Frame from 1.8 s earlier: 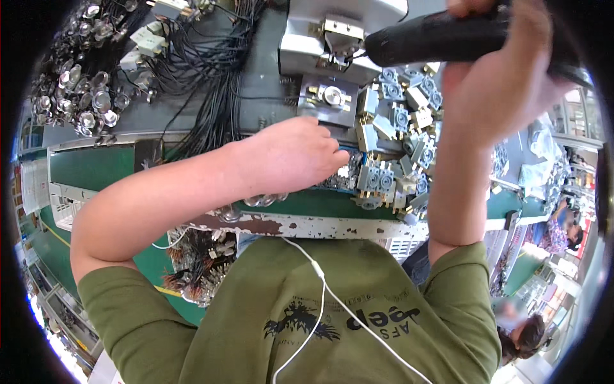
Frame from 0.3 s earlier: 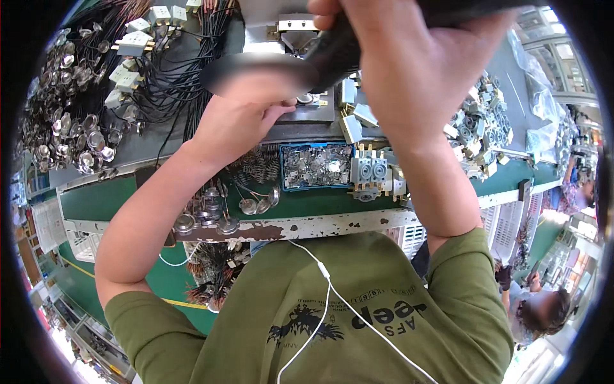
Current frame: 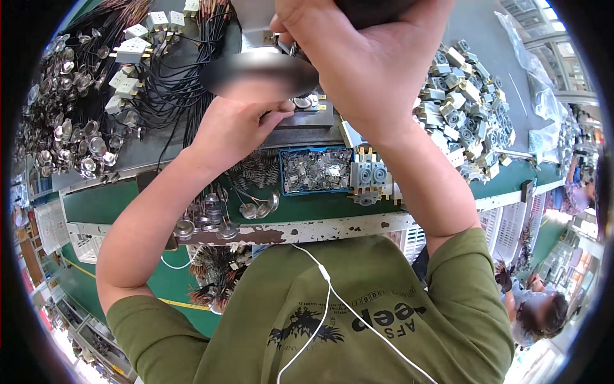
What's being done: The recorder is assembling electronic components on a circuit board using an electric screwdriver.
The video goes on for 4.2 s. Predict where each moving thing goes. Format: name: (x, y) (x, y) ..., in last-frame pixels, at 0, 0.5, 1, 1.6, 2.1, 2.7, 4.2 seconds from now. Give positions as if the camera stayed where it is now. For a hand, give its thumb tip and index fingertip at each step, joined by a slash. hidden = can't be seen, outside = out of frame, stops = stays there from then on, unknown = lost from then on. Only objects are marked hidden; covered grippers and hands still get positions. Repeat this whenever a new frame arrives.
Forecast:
black electric screwdriver: (369, 12) (288, 63) (282, 84) (420, 32) outside stops
thermostat block with metal disc and black lead: (305, 102) (305, 102) (305, 102) (302, 110) (183, 41) (130, 52) (130, 52)
grey thermostat block with brass terminals: hidden hidden hidden hidden (396, 80) (347, 103) (303, 100)
left hand: (281, 113)/(280, 107) (287, 109)/(277, 88) (285, 110)/(276, 95) (282, 121)/(296, 101) (165, 61)/(165, 15) (229, 109)/(234, 92) (194, 180)/(199, 177)
right hand: outside (190, 24)/outside outside outside (393, 88)/(392, 71) (347, 125)/(337, 83) (232, 168)/(249, 163)

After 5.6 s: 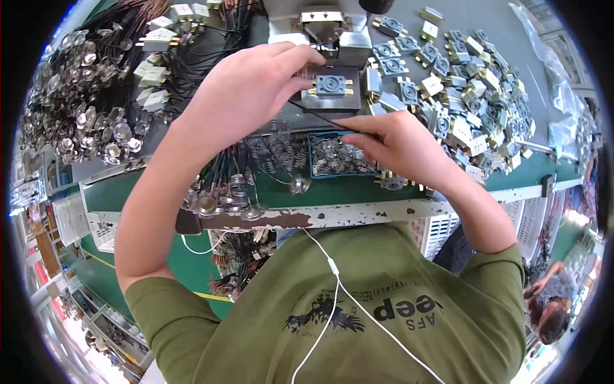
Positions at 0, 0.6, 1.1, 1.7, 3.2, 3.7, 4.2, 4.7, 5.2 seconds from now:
black electric screwdriver: (377, 5) (377, 5) (377, 5) (377, 5) (377, 5) (379, 6) outside outside (396, 11)
round metal capsule with black lead: hidden (377, 146) (381, 116) (361, 97) (336, 96) (333, 85) stops
left hand: (306, 81)/(315, 68) (324, 89)/(323, 82) (308, 125)/(317, 112) (308, 110)/(313, 94) (319, 114)/(333, 86) (321, 94)/(335, 78) (321, 102)/(332, 81) (322, 100)/(333, 82) (321, 96)/(334, 76)
right hand: (351, 142)/(339, 123) (356, 158)/(343, 125) (369, 134)/(362, 110) (370, 96)/(348, 80) (368, 109)/(359, 61) outside unknown

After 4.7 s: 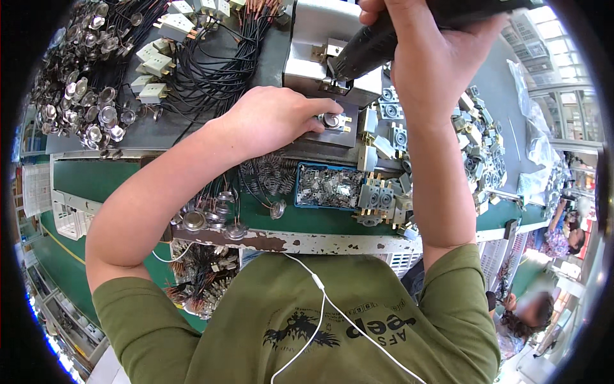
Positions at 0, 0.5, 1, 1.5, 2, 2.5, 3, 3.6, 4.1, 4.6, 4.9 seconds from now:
black electric screwdriver: (398, 27) (430, 72) (429, 70) (390, 86) (430, 101) (457, 68) (447, 35) (438, 21) (378, 34) (393, 80) (377, 81)
left hand: (317, 129)/(330, 112) (317, 124)/(332, 107) (319, 125)/(333, 108) (317, 124)/(330, 106) (330, 145)/(342, 137) (326, 188)/(325, 184) (318, 185)/(326, 181) (320, 183)/(336, 176) (328, 140)/(333, 132) (318, 126)/(313, 117) (318, 128)/(314, 119)
right hand: outside (484, 48)/(469, 31) (378, 29)/(398, 26) (360, 46)/(394, 26) (410, 35)/(435, 20) (518, 27)/(502, 11) outside outside outside (373, 13)/outside (376, 2)/outside

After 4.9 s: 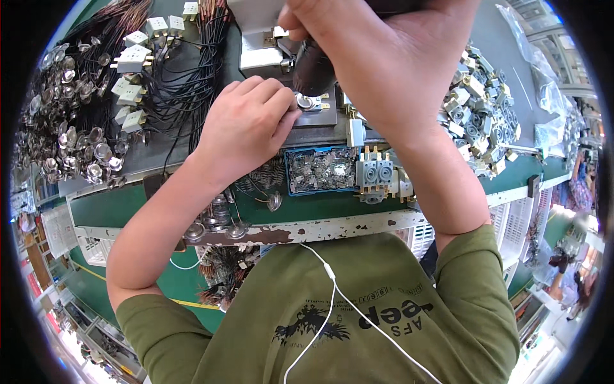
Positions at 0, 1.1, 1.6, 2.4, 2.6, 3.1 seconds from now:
black electric screwdriver: (331, 50) (277, 72) (276, 58) (270, 54) (273, 62) (411, 35)
grey thermostat block with brass terminals: (309, 102) (309, 102) (309, 102) (309, 102) (309, 102) (306, 114)
round metal capsule with black lead: (305, 100) (305, 100) (305, 100) (305, 100) (305, 100) (301, 114)
left hand: (295, 113)/(288, 106) (284, 112)/(284, 106) (287, 116)/(286, 110) (288, 112)/(277, 99) (292, 112)/(279, 98) (290, 127)/(307, 101)
right hand: outside (192, 13)/outside (193, 36)/outside (195, 46)/outside (203, 53)/outside outside

